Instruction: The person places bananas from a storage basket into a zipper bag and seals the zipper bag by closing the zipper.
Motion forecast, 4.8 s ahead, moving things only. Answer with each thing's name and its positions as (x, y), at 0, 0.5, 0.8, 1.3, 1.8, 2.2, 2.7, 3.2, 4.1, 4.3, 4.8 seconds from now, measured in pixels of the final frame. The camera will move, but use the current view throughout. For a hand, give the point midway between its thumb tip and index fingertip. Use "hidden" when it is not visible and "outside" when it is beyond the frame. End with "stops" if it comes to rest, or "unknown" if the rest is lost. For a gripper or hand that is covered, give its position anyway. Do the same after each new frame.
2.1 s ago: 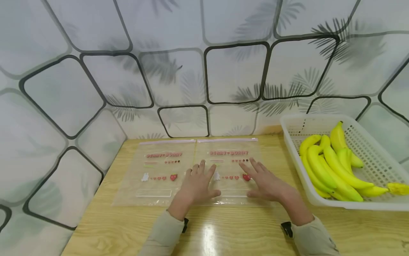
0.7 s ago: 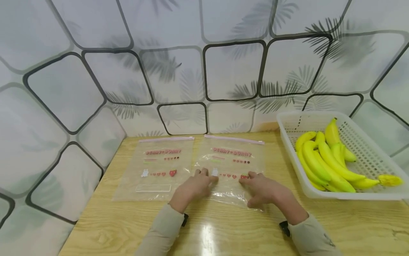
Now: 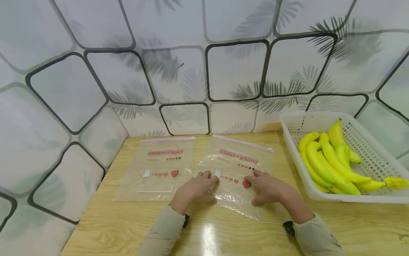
clear zipper bag with pink zipper: (235, 174) (235, 175) (236, 175) (237, 176) (235, 177) (231, 176) (230, 176) (228, 172) (227, 169) stops
left hand: (217, 191) (215, 189) (219, 192) (217, 192) (211, 190) (202, 187) (215, 189) (216, 191) (211, 187) (211, 187) (225, 181)
right hand: (248, 191) (248, 190) (248, 192) (251, 189) (247, 191) (244, 192) (247, 190) (245, 189) (247, 188) (247, 186) (261, 162)

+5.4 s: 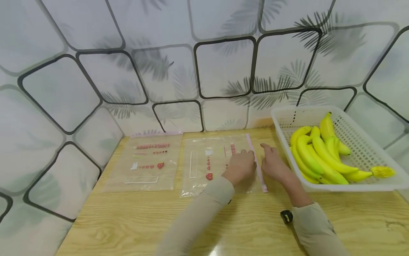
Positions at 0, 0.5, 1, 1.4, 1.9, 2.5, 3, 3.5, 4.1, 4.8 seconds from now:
clear zipper bag with pink zipper: (221, 164) (221, 164) (220, 162) (215, 160) (212, 160) (209, 160) (209, 157) (211, 154) (214, 152) (204, 161)
left hand: (251, 162) (255, 165) (252, 166) (245, 163) (237, 155) (231, 157) (227, 151) (219, 147) (218, 145) (218, 144)
right hand: (262, 151) (264, 150) (262, 150) (252, 152) (246, 154) (241, 156) (241, 154) (245, 152) (252, 148) (242, 147)

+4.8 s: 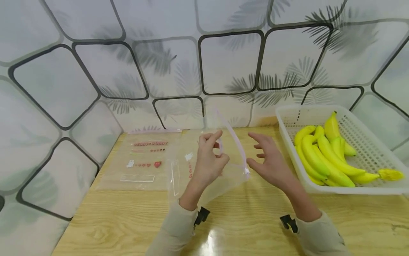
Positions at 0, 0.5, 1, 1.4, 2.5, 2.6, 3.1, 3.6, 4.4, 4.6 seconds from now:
clear zipper bag with pink zipper: (208, 161) (208, 160) (209, 161) (209, 160) (210, 160) (210, 160) (210, 160) (208, 159) (204, 157) (198, 156)
single yellow banana: (333, 156) (333, 156) (333, 156) (333, 156) (336, 159) (336, 159) (333, 137) (301, 123) (247, 143) (241, 146)
right hand: (247, 147) (303, 118) unknown

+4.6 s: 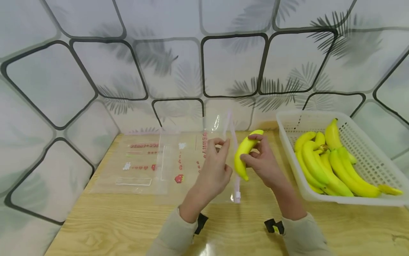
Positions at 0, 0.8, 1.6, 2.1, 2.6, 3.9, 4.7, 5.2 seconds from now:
clear zipper bag with pink zipper: (198, 161) (190, 164) (190, 164) (191, 165) (191, 165) (191, 166) (189, 153) (167, 134)
single yellow banana: (243, 151) (234, 156) (233, 154) (228, 150) (225, 152) (212, 156) (190, 152) (150, 159)
left hand: (227, 152) (217, 154) (216, 153) (217, 154) (217, 153) (217, 154) (192, 129) (166, 102)
right hand: (245, 147) (234, 151) (241, 145) (246, 143) (240, 147) (231, 155) (217, 133) (199, 112)

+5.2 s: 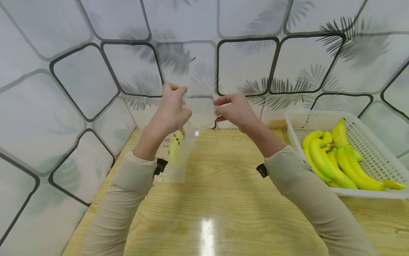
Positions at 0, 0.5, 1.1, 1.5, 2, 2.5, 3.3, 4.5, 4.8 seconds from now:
clear zipper bag with pink zipper: (187, 128) (192, 145) (193, 161) stops
single yellow banana: (174, 148) (171, 156) (168, 165) stops
bunch of yellow bananas: (322, 164) (322, 164) (322, 164) (322, 164) (322, 164) (322, 164) (319, 160) (321, 158) (318, 151)
left hand: (187, 99) (200, 130) (214, 142) (217, 149) stops
right hand: (215, 108) (218, 133) (228, 151) (230, 156) (245, 139) (299, 120) (310, 147) (312, 150) (317, 146)

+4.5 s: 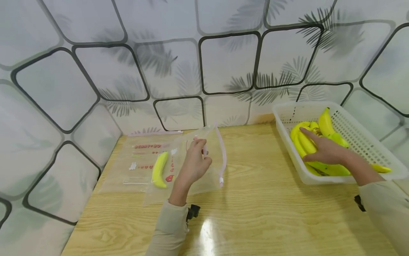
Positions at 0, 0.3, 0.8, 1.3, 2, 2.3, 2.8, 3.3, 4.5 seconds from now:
bunch of yellow bananas: (310, 149) (307, 142) (308, 132) (302, 120) (273, 118) (259, 124) (244, 136) (232, 148) (225, 152)
right hand: (301, 142) (305, 138) (309, 130) (299, 119) (270, 122) (255, 129) (240, 142) (229, 156) (226, 160)

